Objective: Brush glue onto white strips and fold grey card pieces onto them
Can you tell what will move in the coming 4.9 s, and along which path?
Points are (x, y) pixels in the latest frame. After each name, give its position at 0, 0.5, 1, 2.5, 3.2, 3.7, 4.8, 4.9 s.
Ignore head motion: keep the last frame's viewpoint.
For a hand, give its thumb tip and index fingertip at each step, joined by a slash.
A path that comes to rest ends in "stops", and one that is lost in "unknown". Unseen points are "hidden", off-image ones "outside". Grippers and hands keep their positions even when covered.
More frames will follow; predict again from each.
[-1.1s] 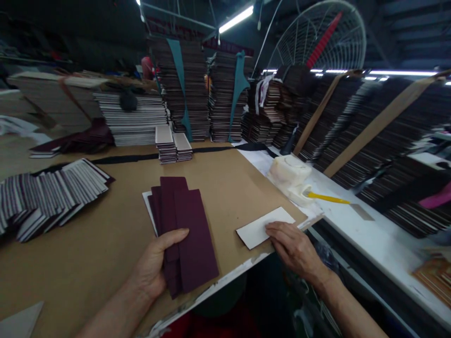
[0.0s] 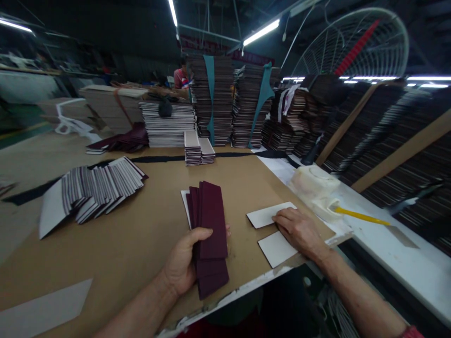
stack of maroon and white strips: (208, 237) (209, 237) (208, 238) (203, 232) (205, 240) (204, 233) (203, 233) (198, 235)
white strip with maroon back: (283, 246) (287, 256) (288, 250) (276, 247) stops
white strip with maroon back: hidden hidden hidden hidden (201, 214) (241, 180) (237, 186) (237, 186)
left hand: (213, 233)/(224, 226) (221, 235)/(224, 226) (219, 237)/(222, 226) (212, 230)/(214, 225) (222, 235)/(225, 226) (209, 221)/(217, 218) (216, 228)/(214, 217) (217, 228)/(216, 216)
right hand: (276, 221)/(271, 223) (282, 223)/(273, 220) (277, 258)/(272, 240) (267, 203)/(268, 209) (231, 206)/(235, 219) (251, 184)/(255, 185) (232, 193)/(228, 194) (220, 205)/(222, 211)

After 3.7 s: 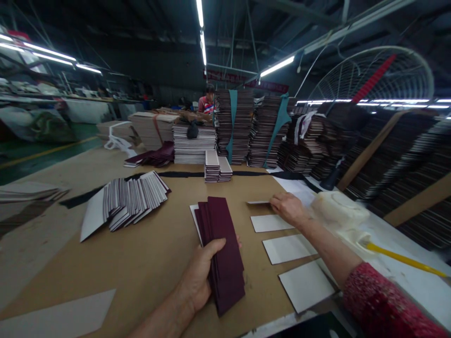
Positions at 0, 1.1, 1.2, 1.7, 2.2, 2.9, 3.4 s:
white strip with maroon back: (262, 202) (264, 211) stops
white strip with maroon back: hidden (233, 241) (233, 240) (256, 182) (255, 198) stops
white strip with maroon back: hidden hidden hidden hidden (227, 239) (233, 230) (249, 187)
left hand: (227, 241)/(235, 238) (235, 249)/(232, 237) (236, 250)/(234, 236) (223, 239)/(233, 237) (227, 243)/(228, 240) (226, 238)/(228, 235) (220, 234)/(225, 233)
right hand: (269, 204)/(272, 206) (250, 214)/(245, 213) (239, 224)/(239, 231) (262, 187)/(263, 186) (258, 203)/(258, 197) (235, 208)/(239, 217) (252, 192)/(254, 188)

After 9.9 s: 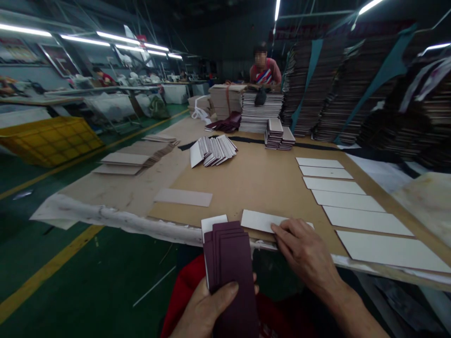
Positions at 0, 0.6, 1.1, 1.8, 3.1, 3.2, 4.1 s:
stack of maroon and white strips: (230, 277) (238, 263) (227, 268) (223, 253) (220, 252) (220, 252) (222, 242)
white strip with maroon back: hidden (255, 273) (277, 175) (268, 209) stops
white strip with maroon back: hidden hidden hidden (236, 257) (266, 186) (264, 187) (280, 187)
left hand: (238, 283)/(241, 270) (261, 265)/(256, 250) (230, 262)/(238, 258) (242, 243)/(235, 230) (226, 237)/(227, 235) (226, 235)/(227, 232) (233, 223)/(229, 215)
right hand: (276, 233)/(269, 225) (260, 260)/(261, 276) (288, 186)/(286, 189) (245, 228)/(246, 241) (259, 196)/(259, 184) (258, 198)/(258, 186) (244, 188)/(237, 192)

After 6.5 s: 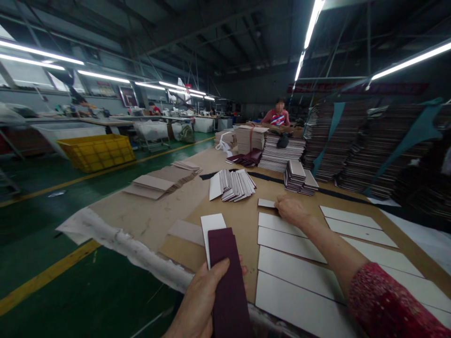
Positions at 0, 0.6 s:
stack of maroon and white strips: (227, 280) (240, 279)
white strip with maroon back: (271, 204) (281, 211)
white strip with maroon back: (230, 286) (249, 288)
left hand: (230, 259)/(233, 259) (257, 259)/(251, 251)
right hand: (273, 213)/(276, 208) (244, 240)/(252, 258)

